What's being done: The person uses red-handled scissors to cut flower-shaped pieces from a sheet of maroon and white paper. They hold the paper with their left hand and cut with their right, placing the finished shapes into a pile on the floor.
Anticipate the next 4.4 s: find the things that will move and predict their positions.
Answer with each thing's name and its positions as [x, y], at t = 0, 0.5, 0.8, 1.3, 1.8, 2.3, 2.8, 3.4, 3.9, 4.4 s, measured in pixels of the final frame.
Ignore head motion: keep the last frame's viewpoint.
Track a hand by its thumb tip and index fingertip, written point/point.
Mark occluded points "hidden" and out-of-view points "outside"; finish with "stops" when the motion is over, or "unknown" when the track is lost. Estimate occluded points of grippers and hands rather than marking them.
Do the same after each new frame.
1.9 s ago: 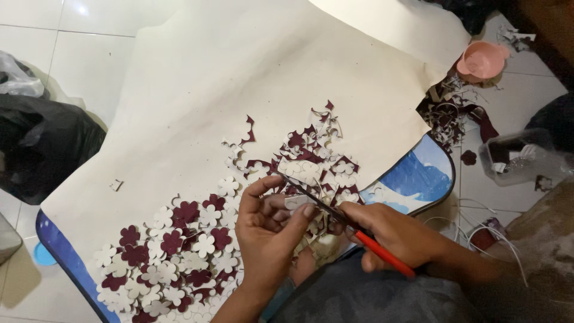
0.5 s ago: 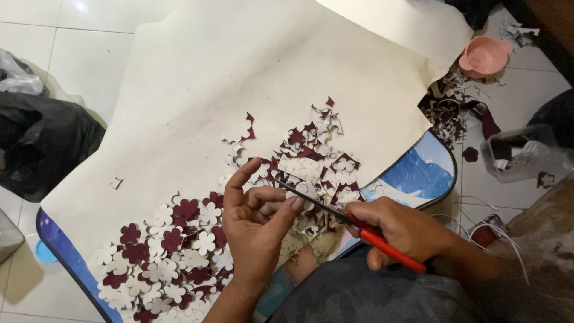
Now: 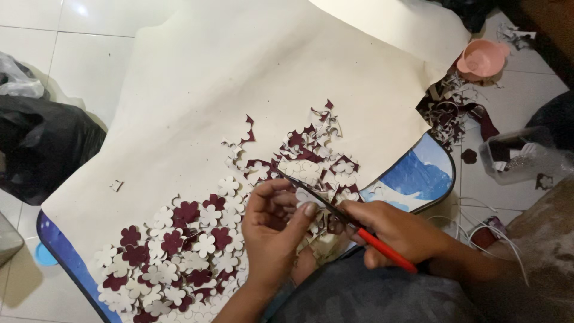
small white paper flower: [308, 198] [314, 203] [313, 203] [313, 203] [323, 210] [317, 207] [311, 204] [297, 203] [304, 206] [304, 207]
left hand: [307, 207]/[289, 184] [322, 212]/[313, 204] [321, 211]/[312, 208] [314, 208]/[305, 195] [323, 215]/[312, 199] [313, 212]/[300, 192] [307, 208]/[294, 189] [299, 203]/[290, 195] [309, 207]/[300, 198] [308, 208]/[302, 198]
right hand: [367, 259]/[346, 233] [364, 260]/[333, 228] [361, 260]/[326, 222] [357, 258]/[330, 223] [373, 263]/[343, 199] [379, 259]/[345, 230] [378, 259]/[355, 237] [374, 264]/[355, 236] [371, 264]/[347, 227] [371, 263]/[349, 230]

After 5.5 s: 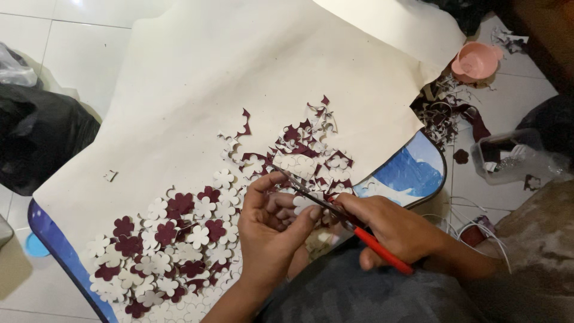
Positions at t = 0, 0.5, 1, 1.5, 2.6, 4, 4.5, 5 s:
small white paper flower: [306, 205] [301, 201] [296, 199] [313, 200] [320, 205] [304, 204] [298, 199] [300, 199]
left hand: [311, 212]/[286, 177] [304, 207]/[278, 168] [296, 199]/[273, 164] [314, 210]/[297, 181] [316, 209]/[290, 173] [299, 204]/[273, 163] [294, 199]/[266, 159] [293, 200]/[273, 166]
right hand: [364, 263]/[334, 214] [365, 261]/[344, 222] [368, 261]/[353, 229] [364, 253]/[327, 218] [365, 253]/[329, 208] [376, 252]/[357, 230] [378, 247]/[364, 230] [372, 249]/[352, 227]

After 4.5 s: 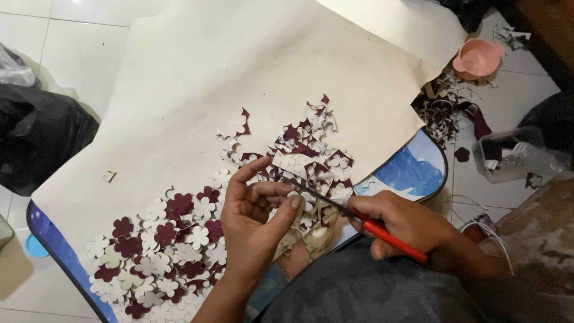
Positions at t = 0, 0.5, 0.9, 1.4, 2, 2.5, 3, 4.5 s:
red-handled scissors: [357, 218] [354, 220] [358, 188] [365, 161] [366, 157] [358, 168] [337, 206] [324, 214]
small white paper flower: [299, 200] [301, 199] [200, 170] [188, 214] hidden hidden hidden hidden
paper piece with traced flower outlines: [293, 162] [293, 162] [293, 162] [293, 162] [293, 162] [294, 164] [242, 155] [282, 174]
left hand: [294, 200]/[268, 159] [294, 201]/[274, 167] [194, 177]/[169, 166] [207, 230]/[193, 216] [262, 206]/[257, 190] [290, 162]/[282, 137] [223, 172]/[200, 141] [276, 189]/[262, 180]
right hand: [379, 249]/[364, 232] [373, 250]/[352, 229] [383, 204]/[346, 203] [399, 165]/[360, 194] [386, 160]/[362, 192] [379, 173]/[354, 201] [341, 237]/[326, 198] [334, 240]/[319, 228]

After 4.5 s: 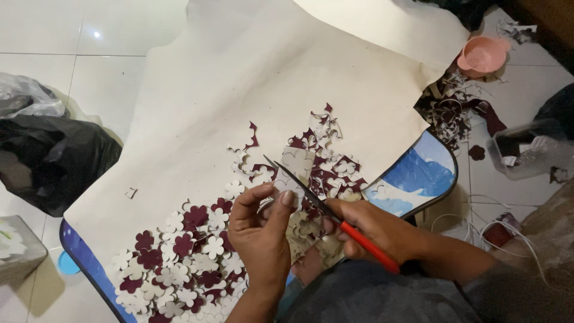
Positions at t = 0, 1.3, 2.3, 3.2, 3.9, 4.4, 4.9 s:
red-handled scissors: [335, 219] [345, 223] [344, 217] [348, 222] [352, 222] stops
paper piece with traced flower outlines: [291, 182] [304, 187] [301, 185] [311, 192] [313, 194] [311, 194] [314, 199]
left hand: [286, 197]/[272, 189] [291, 203]/[267, 177] [315, 206]/[306, 196] [314, 207]/[305, 193] [305, 206]/[291, 187] [288, 202]/[272, 186] [310, 209]/[285, 180]
right hand: [346, 244]/[332, 233] [360, 252]/[349, 235] [364, 248]/[319, 215] [367, 249]/[325, 212] [374, 248]/[349, 234] [372, 253]/[360, 240] [367, 255]/[330, 212]

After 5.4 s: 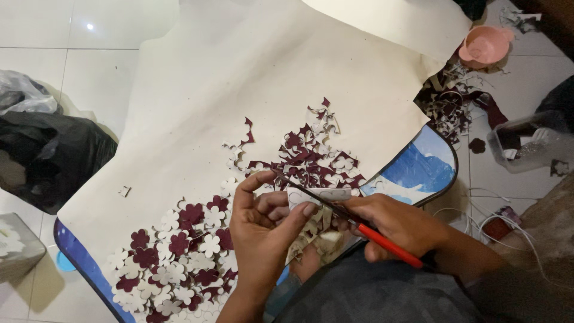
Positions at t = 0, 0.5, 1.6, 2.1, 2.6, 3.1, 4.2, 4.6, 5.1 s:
left hand: [305, 207]/[273, 173] [296, 204]/[267, 171] [299, 206]/[272, 167] [319, 210]/[299, 182] [314, 204]/[311, 200] [312, 202]/[308, 196] [310, 207]/[304, 192] [301, 202]/[287, 183] [299, 199]/[282, 179]
right hand: [371, 253]/[344, 229] [369, 253]/[344, 227] [372, 258]/[358, 231] [369, 249]/[332, 227] [374, 248]/[315, 213] [365, 249]/[343, 226] [374, 246]/[346, 228] [375, 248]/[355, 232] [372, 248]/[359, 232]

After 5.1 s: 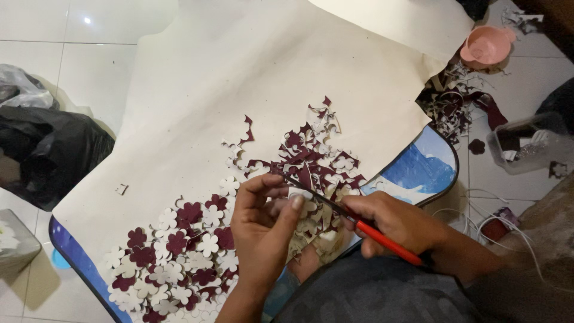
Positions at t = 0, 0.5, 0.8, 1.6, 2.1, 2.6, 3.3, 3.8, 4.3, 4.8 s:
paper piece with traced flower outlines: [300, 197] [292, 194] [297, 197] [299, 201] [299, 201] [296, 194] [307, 196] [308, 195] [309, 194] [313, 198]
left hand: [298, 199]/[281, 179] [296, 198]/[283, 183] [300, 201]/[290, 187] [306, 205]/[296, 188] [305, 204]/[298, 186] [299, 199]/[279, 172] [313, 207]/[284, 171] [308, 204]/[276, 165] [300, 201]/[270, 163] [311, 207]/[290, 177]
right hand: [371, 249]/[357, 232] [364, 240]/[351, 227] [366, 251]/[343, 222] [367, 254]/[344, 224] [366, 255]/[347, 226] [368, 252]/[353, 229] [366, 256]/[346, 218] [375, 257]/[359, 228] [379, 259]/[362, 230] [362, 253]/[339, 213]

